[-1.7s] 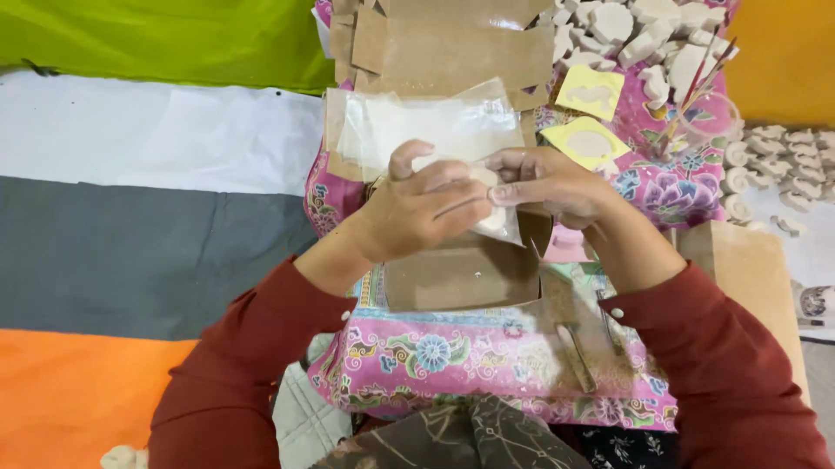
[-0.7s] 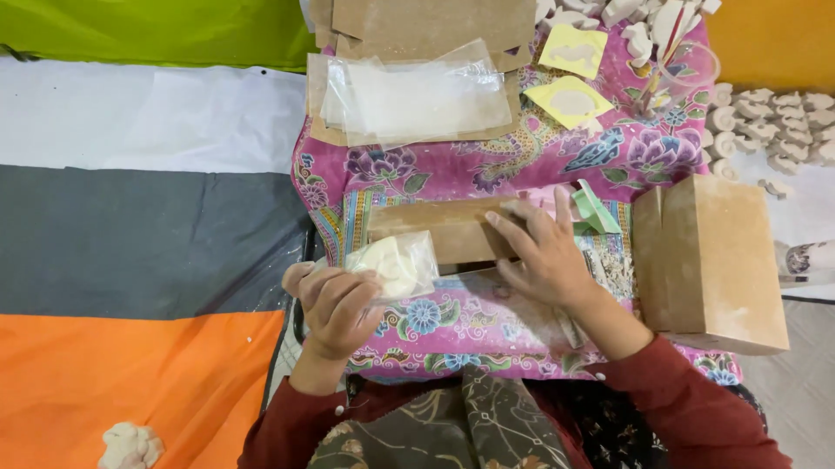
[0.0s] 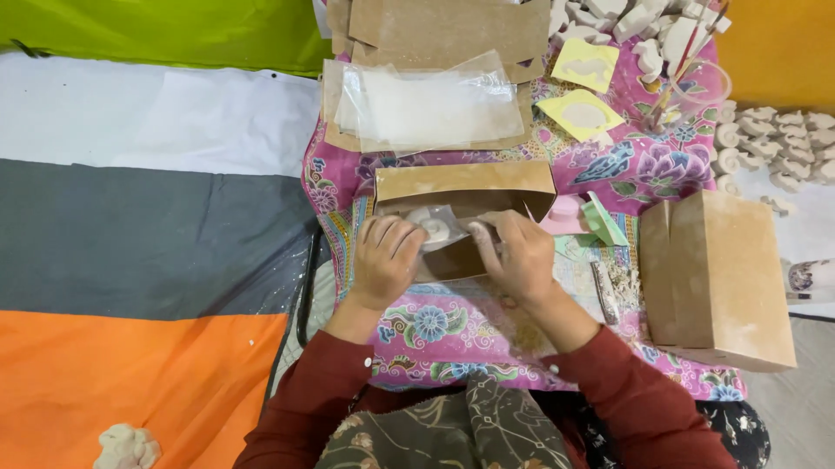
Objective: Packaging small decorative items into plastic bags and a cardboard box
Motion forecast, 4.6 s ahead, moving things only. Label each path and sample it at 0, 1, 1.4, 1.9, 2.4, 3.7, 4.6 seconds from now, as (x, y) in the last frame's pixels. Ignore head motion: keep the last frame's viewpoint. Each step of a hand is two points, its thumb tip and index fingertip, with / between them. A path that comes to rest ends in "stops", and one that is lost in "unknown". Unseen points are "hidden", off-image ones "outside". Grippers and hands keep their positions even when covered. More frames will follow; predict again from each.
white spiral shell cast in a clear plastic bag: (434, 229) (413, 248) stops
dusty white toothbrush: (574, 325) (574, 325) (574, 325) (574, 325) hidden hidden (537, 320)
left hand: (417, 230)/(426, 234) (397, 266)/(380, 248) (395, 222)/(376, 199) (393, 199)/(389, 196) (398, 185)/(383, 176) (397, 282)/(394, 283) (458, 303)/(495, 317)
right hand: (472, 226)/(478, 223) (428, 256)/(429, 233) (538, 230)/(578, 201) (521, 238)/(537, 181) (530, 167)/(555, 154) outside (515, 328)/(522, 297)

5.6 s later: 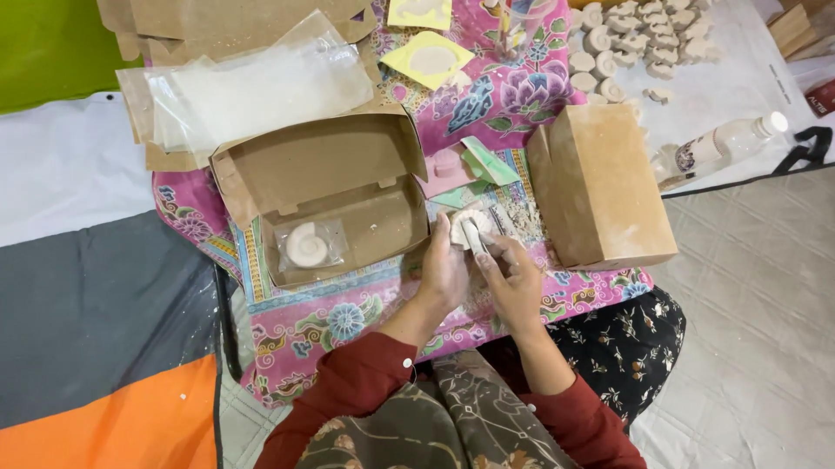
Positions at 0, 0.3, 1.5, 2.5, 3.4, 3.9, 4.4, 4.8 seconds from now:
left hand: (440, 215)/(476, 208) (445, 219)/(478, 212) (444, 217)/(478, 208) (443, 220)/(476, 211) (438, 216)/(471, 205) (427, 215)/(464, 200) stops
right hand: (486, 252)/(491, 242) (479, 253)/(485, 250) (481, 248)/(491, 248) (481, 246)/(490, 245) (483, 247)/(491, 247) (484, 260)/(493, 258) (482, 265)/(492, 262) (478, 264)/(487, 262)

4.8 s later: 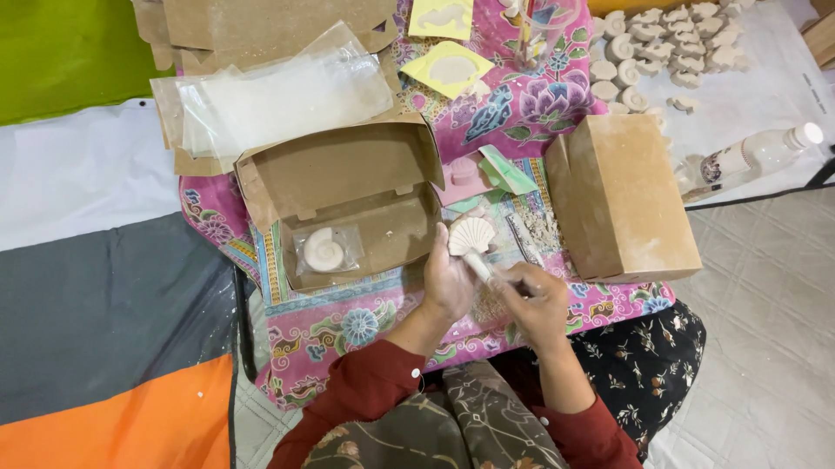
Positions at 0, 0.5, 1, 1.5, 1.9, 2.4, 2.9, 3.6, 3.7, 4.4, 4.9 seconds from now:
dusty white toothbrush: (492, 279) (484, 276) (499, 254) (475, 269) (498, 254) (499, 257) (482, 265) (489, 260) (504, 252) (508, 243) (467, 267)
right hand: (491, 277)/(501, 275) (485, 273)/(497, 267) (495, 257)/(503, 257) (480, 267)/(489, 263) (498, 255)/(507, 252) (505, 258)/(514, 253) (482, 265)/(492, 258) (493, 258)/(500, 252) (506, 252)/(512, 249) (503, 245)/(509, 244) (471, 263)/(479, 258)

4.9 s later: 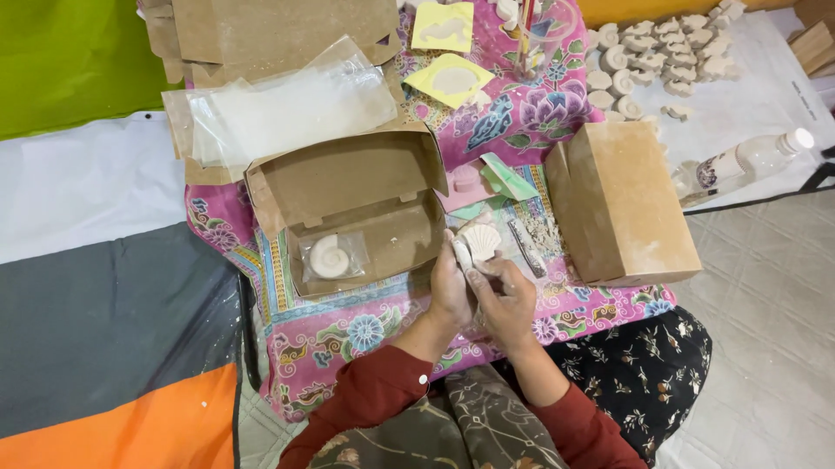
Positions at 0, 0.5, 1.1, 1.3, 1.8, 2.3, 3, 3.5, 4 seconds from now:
white scallop shell cast: (479, 242) (484, 243) (497, 249) (493, 248) (479, 243) (488, 253) (482, 248) (469, 250) (488, 261)
dusty white toothbrush: (472, 272) (489, 262) (503, 267) (530, 243) (523, 253) (520, 272) (519, 271) (532, 277) (514, 261)
left hand: (449, 236)/(488, 228) (460, 236)/(491, 226) (476, 237)/(497, 221) (463, 237)/(488, 221) (448, 229)/(473, 229) (486, 229)/(483, 245) (478, 228)/(480, 235) (463, 227)/(468, 243) (480, 233)/(501, 252)
right hand: (476, 268)/(484, 264) (491, 262)/(499, 262) (507, 257)/(516, 258) (530, 242)/(536, 245) (527, 253)/(538, 250) (510, 268)/(516, 257) (515, 262)/(515, 257) (528, 279)/(530, 270) (508, 260)/(512, 247)

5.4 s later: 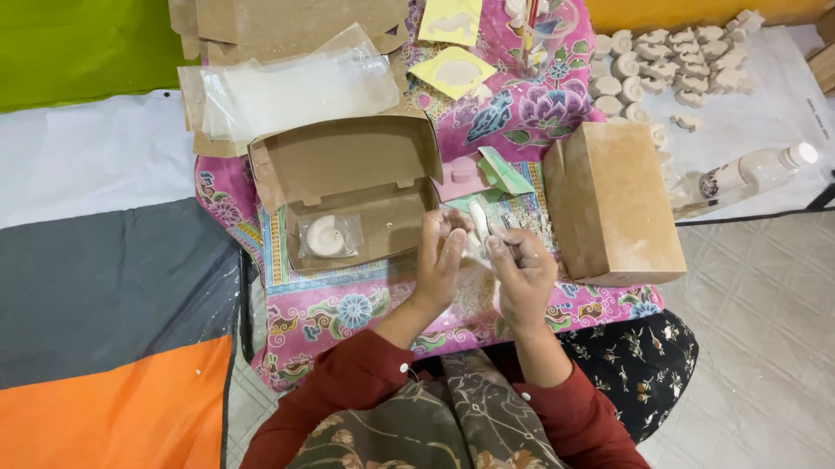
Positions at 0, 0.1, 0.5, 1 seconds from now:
left hand: (462, 230)/(462, 214) (458, 232)/(452, 216) (449, 227)/(441, 211) (449, 216)/(467, 213)
right hand: (492, 234)/(495, 229) (499, 229)/(502, 224) (476, 251)/(481, 246) (484, 238)/(484, 238)

